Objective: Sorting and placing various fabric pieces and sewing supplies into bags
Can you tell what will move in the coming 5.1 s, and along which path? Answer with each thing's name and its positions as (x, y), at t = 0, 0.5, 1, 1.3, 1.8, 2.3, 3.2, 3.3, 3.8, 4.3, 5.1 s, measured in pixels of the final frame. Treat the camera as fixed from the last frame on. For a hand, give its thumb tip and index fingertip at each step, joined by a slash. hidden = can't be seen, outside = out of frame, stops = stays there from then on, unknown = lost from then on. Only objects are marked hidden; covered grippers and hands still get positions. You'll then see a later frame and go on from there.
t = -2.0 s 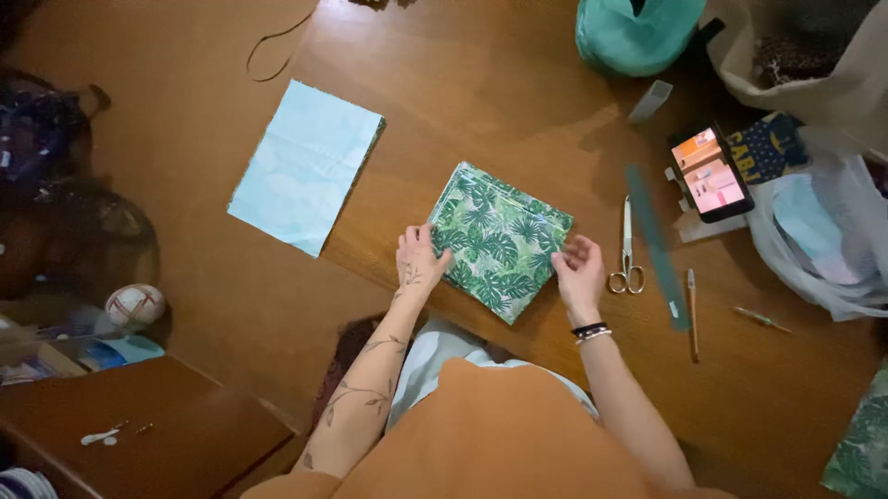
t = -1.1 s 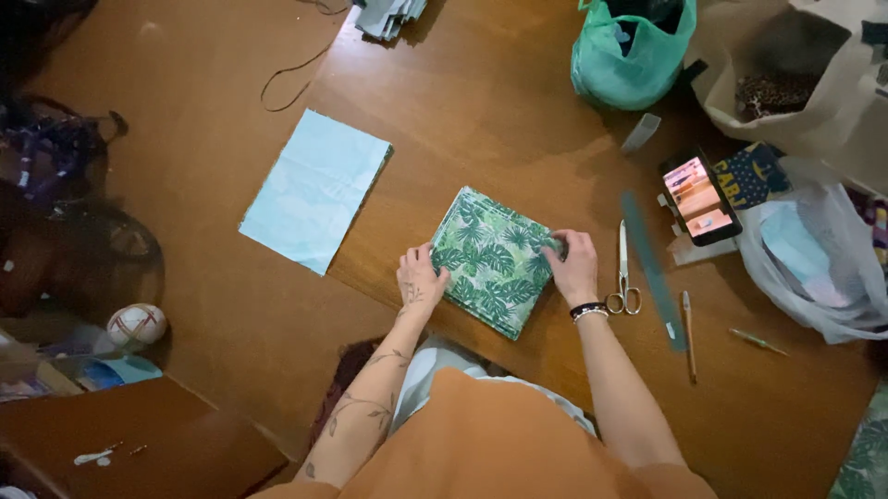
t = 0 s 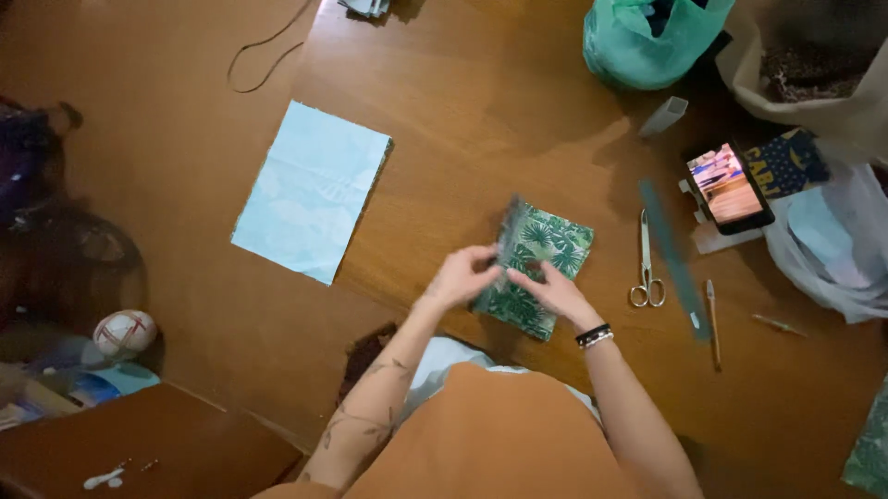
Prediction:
left hand: (500, 270)/(498, 254) (515, 289)/(506, 259) (501, 278)/(498, 268) (502, 277)/(489, 272) (505, 271)/(498, 263) (493, 260)/(482, 271) (474, 248)/(476, 237) (482, 237)/(479, 228) (517, 297)/(508, 256) (493, 276)/(490, 251) (505, 278)/(502, 254)
right hand: (510, 273)/(527, 271) (514, 260)/(516, 268) (510, 263)/(516, 266) (506, 272)/(513, 274) (497, 267)/(512, 273) (496, 264)/(510, 279) (502, 258)/(515, 274) (501, 255)/(512, 270) (513, 271)/(523, 277) (522, 263)/(521, 276) (521, 267)/(521, 274)

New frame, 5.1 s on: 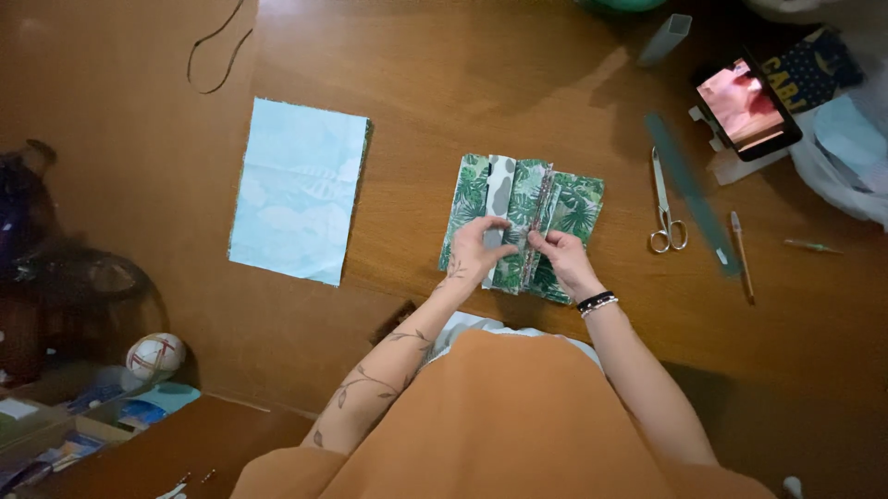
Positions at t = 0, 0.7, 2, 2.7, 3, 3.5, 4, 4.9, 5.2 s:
stack of leaf-print and patterned fabric squares: (534, 225) (535, 227) (537, 227) (540, 227) (536, 223) (530, 225) (372, 182) (401, 232) (410, 218)
stack of leaf-print fabric squares: hidden hidden hidden hidden hidden hidden (521, 225) (461, 64) (418, 35)
left hand: (517, 248)/(510, 224) (517, 248)/(504, 215) (469, 228)/(453, 191) (518, 227)/(500, 217) (536, 222)/(500, 229) (494, 225)/(475, 223) (372, 221)/(373, 210) (364, 225)/(362, 212) (381, 217)/(378, 213)
right hand: (532, 233)/(533, 239) (535, 235)/(535, 239) (538, 232)/(538, 237) (528, 232)/(534, 243) (545, 220)/(526, 223) (559, 223)/(550, 221) (555, 246)/(613, 223) (484, 76)/(498, 62) (439, 34)/(453, 20)

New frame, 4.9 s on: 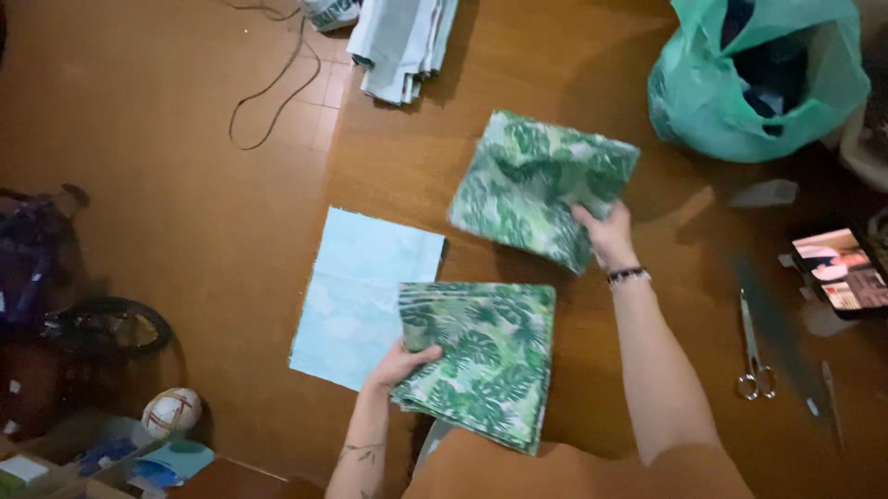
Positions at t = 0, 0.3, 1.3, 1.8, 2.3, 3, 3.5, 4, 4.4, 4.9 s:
stack of leaf-print and patterned fabric squares: (479, 360) (495, 355) (662, 387) (653, 386) (647, 387) (641, 375) (644, 380) (635, 371) (634, 371) (620, 357)
stack of leaf-print fabric squares: (541, 187) (499, 156) (485, 165) stops
left hand: (442, 354)/(435, 332) (466, 354)/(459, 343) (640, 421)/(615, 363) (608, 379)/(602, 363) (571, 387)/(571, 359) (606, 381)/(592, 359) (629, 411)/(615, 370) (601, 377)/(597, 358) (612, 388)/(601, 362) (579, 361)/(569, 346)
right hand: (570, 208)/(584, 194) (526, 164)/(539, 150) (631, 375)/(635, 373) (644, 371)/(641, 368) (645, 375)/(644, 378) (639, 367)/(641, 377) (628, 359)/(634, 370) (628, 367)/(629, 368) (624, 364)/(622, 361) (614, 357)/(613, 352)

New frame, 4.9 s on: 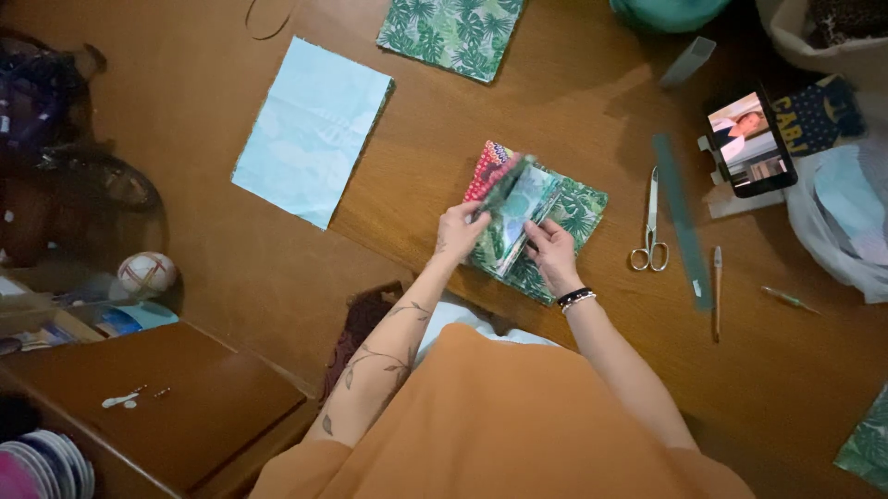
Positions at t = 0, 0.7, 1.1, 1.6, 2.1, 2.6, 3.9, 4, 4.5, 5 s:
stack of leaf-print and patterned fabric squares: (531, 223) (519, 221) (519, 221) (524, 222) (524, 222) (524, 222) (523, 214) (519, 209) (434, 139) (434, 139)
green leaf-print fabric square: hidden hidden hidden hidden hidden hidden (497, 196) (497, 190) (575, 136) (591, 123)
bundle of fabric pieces with pale pink back: hidden hidden hidden hidden hidden hidden (528, 225) (529, 225) (642, 272) (625, 282)
left hand: (490, 215)/(486, 204) (522, 241)/(509, 198) (517, 241)/(494, 190) (475, 215)/(477, 194) (517, 247)/(500, 202) (503, 240)/(497, 200) (506, 216)/(492, 213) (499, 213)/(485, 214) (537, 127)/(527, 124) (553, 101)/(538, 72)
right hand: (528, 226)/(530, 224) (527, 224)/(530, 230) (529, 223)/(532, 233) (527, 220)/(531, 230) (529, 224)/(531, 230) (527, 225)/(528, 229) (516, 224)/(531, 222) (519, 223)/(532, 220) (643, 269)/(659, 255) (626, 282)/(638, 276)

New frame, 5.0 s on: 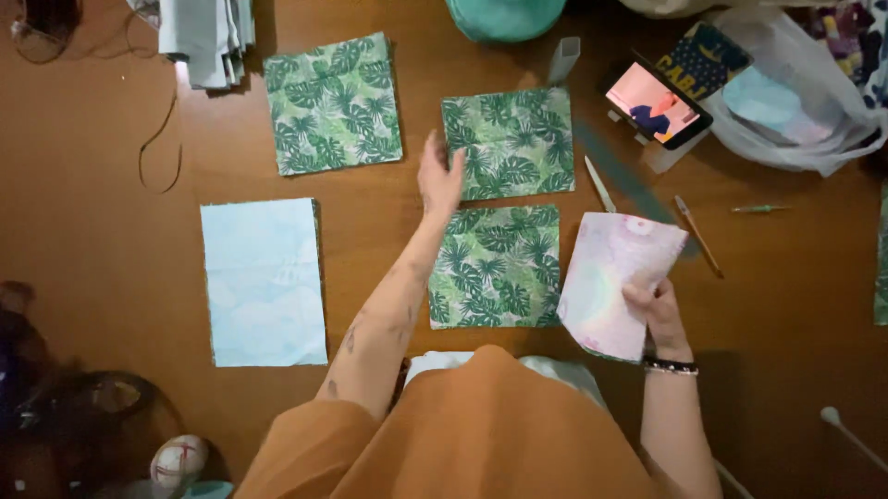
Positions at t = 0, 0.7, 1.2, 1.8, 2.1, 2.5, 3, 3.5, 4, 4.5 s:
bundle of fabric pieces with pale pink back: (617, 283) (501, 272) (493, 271) (484, 271) (482, 272) (482, 272) (484, 271) (481, 270) stops
left hand: (464, 151)/(436, 133) (460, 274)/(447, 254) (486, 303)/(460, 265) (458, 282)/(456, 268) (475, 291)/(459, 272) (464, 286)/(456, 271) (476, 292)/(457, 267) (452, 282)/(454, 268) (463, 283)/(442, 262) (456, 276)/(446, 275)
right hand: (619, 284)/(625, 270) (473, 275)/(481, 264) (482, 274)/(484, 263) (475, 275)/(480, 265) (471, 274)/(476, 264) (475, 274)/(479, 263) stops

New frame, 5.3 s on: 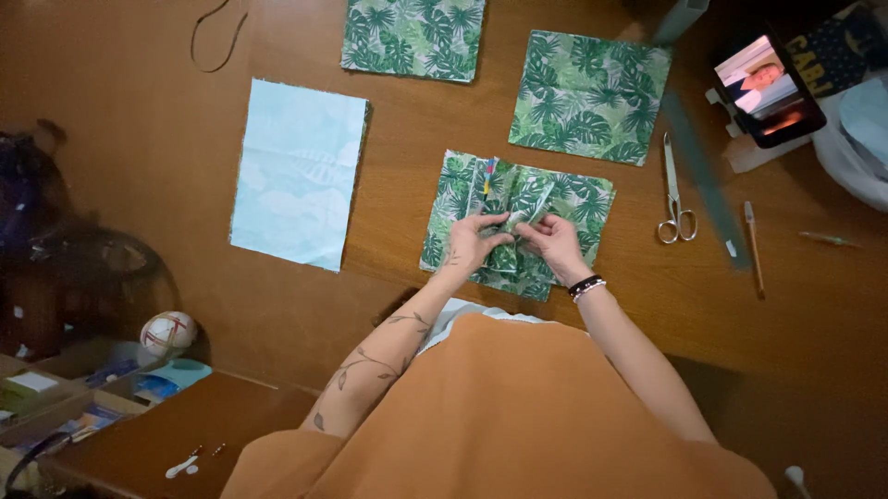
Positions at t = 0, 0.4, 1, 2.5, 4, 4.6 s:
bundle of fabric pieces with pale pink back: (516, 222) (507, 219) (500, 217) (479, 166) hidden hidden
small leaf-print fabric piece: hidden hidden hidden hidden (281, 159) (305, 181)
left hand: (512, 237)/(508, 212) (502, 222)/(502, 218) (509, 224)/(490, 214) (429, 145)/(459, 156) (271, 214)/(275, 219) (288, 211)/(293, 220)
right hand: (516, 226)/(525, 220) (519, 221)/(527, 223) (569, 226)/(563, 220) (459, 187)/(448, 172) (441, 207)/(446, 198) (507, 212)/(512, 205)

